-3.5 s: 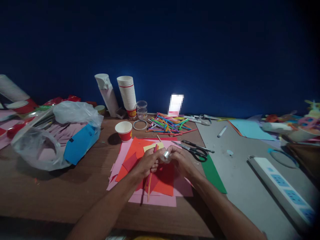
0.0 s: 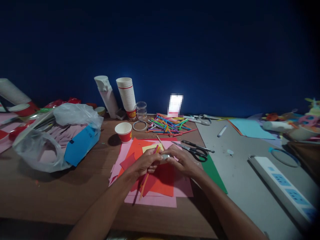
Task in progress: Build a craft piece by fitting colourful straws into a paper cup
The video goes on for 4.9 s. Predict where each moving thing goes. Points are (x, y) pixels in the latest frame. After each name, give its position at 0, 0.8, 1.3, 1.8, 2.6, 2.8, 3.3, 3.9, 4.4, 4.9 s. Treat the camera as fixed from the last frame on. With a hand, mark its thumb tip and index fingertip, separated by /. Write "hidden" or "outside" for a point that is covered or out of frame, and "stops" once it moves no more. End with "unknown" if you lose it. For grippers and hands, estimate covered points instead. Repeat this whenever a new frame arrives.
left hand: (164, 158)/(160, 155) (166, 158)/(162, 155) (163, 160)/(162, 155) (164, 160)/(161, 156) (163, 160)/(161, 156) (164, 155)/(161, 154) (166, 152)/(164, 154) stops
right hand: (168, 158)/(162, 154) (167, 158)/(163, 155) (167, 158)/(163, 157) (167, 158)/(162, 157) (167, 157)/(163, 156) (169, 155)/(165, 151) (168, 153)/(166, 153) (170, 154)/(167, 153) stops

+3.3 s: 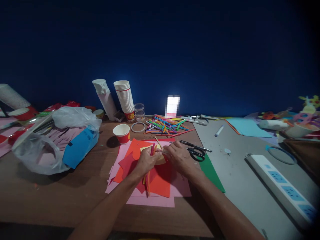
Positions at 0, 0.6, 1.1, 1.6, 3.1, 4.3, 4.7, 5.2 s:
left hand: (164, 152)/(161, 155) (164, 155)/(160, 155) (165, 152)/(160, 155) (164, 153)/(160, 155) (160, 158)/(158, 158) stops

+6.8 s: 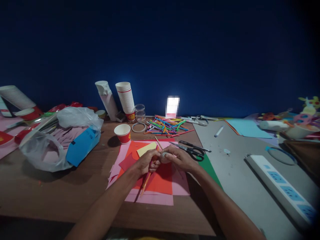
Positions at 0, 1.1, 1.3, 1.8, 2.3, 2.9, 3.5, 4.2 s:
bunch of orange, yellow and red straws: (150, 172) (151, 167) (150, 167) (153, 169) (153, 169) (154, 167) (155, 168) (148, 168)
roll of clear tape: (165, 158) (165, 154) (165, 154) (167, 157) (168, 156) (171, 156) (173, 153) (167, 152)
left hand: (160, 155)/(159, 157) (163, 153)/(158, 157) (164, 154)/(158, 158) (168, 154)/(161, 158) (166, 155)/(160, 158) (169, 153)/(164, 156) (166, 150)/(161, 157) (155, 151)/(152, 154)
right hand: (166, 155)/(162, 153) (166, 155)/(165, 156) (166, 155)/(166, 155) (169, 159)/(169, 159) (170, 158)/(167, 157) (171, 159)/(168, 153) (177, 151)/(171, 149) (172, 147)/(167, 147)

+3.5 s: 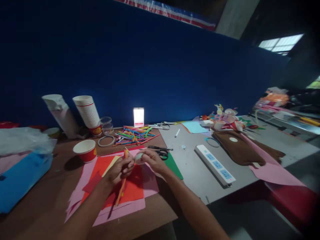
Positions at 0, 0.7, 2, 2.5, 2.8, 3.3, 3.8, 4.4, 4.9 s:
bunch of orange, yellow and red straws: (124, 177) (116, 179) (116, 175) (116, 174) (116, 176) (109, 177) (107, 176) (108, 175) (112, 170)
roll of clear tape: (140, 159) (135, 159) (134, 157) (133, 164) (131, 164) (129, 171) (128, 174) (135, 172) (143, 164)
left hand: (134, 157)/(130, 165) (122, 160)/(120, 164) (123, 157)/(120, 164) (124, 157)/(120, 162) (128, 159)/(124, 162) (128, 163)/(125, 165) (129, 164)/(127, 164) (129, 162)/(124, 163) (127, 149)/(129, 155)
right hand: (143, 155)/(139, 155) (139, 153)/(134, 154) (135, 156)/(133, 153) (136, 158)/(134, 156) (134, 155)/(130, 157) (130, 159)/(128, 163) (130, 163)/(128, 165) (130, 164)/(130, 166) (136, 154)/(137, 158)

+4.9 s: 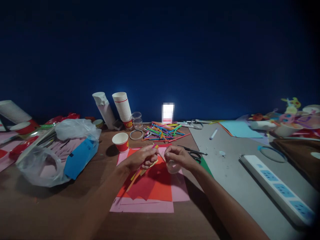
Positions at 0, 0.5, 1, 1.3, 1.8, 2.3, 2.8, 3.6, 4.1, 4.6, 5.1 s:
bunch of orange, yellow and red straws: (143, 167) (148, 167) (152, 170) (156, 173) (156, 174) (155, 176) (154, 175) (149, 168) (148, 169) (150, 171) (151, 173)
roll of clear tape: (174, 167) (173, 159) (173, 158) (174, 161) (172, 162) (172, 162) (172, 161) (170, 162) stops
left hand: (158, 148)/(159, 154) (163, 152)/(163, 157) (167, 156)/(166, 162) (171, 161)/(167, 167) (170, 160)/(170, 165) (170, 162)/(170, 167) (168, 159)/(166, 164) (161, 152)/(161, 158) (164, 154)/(162, 159) (166, 157)/(164, 162) (167, 158)/(164, 166)
right hand: (167, 155)/(166, 158) (169, 146)/(166, 147) (170, 145)/(167, 145) (169, 147)/(165, 147) (166, 148)/(164, 149) (167, 150)/(164, 150) (168, 147)/(165, 147) (167, 149)/(164, 150) (166, 150)/(163, 150) (168, 147)/(164, 146) (166, 149)/(163, 150)

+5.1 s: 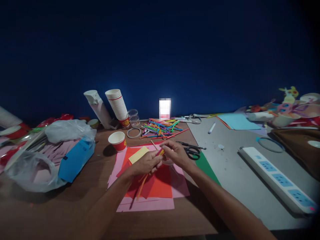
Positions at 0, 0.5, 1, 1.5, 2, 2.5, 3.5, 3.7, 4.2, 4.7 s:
left hand: (164, 156)/(162, 163) (166, 161)/(165, 166) (167, 162)/(165, 166) (162, 154)/(161, 160) (163, 158)/(160, 163) (164, 158)/(164, 159) (161, 160)/(165, 147) (161, 160)/(165, 147) (161, 155)/(163, 145) (160, 152)/(162, 145)
right hand: (164, 146)/(161, 148) (165, 146)/(161, 145) (162, 148)/(160, 149) (163, 146)/(160, 147) (161, 151)/(157, 150) (162, 150)/(158, 149) (161, 153)/(156, 151) stops

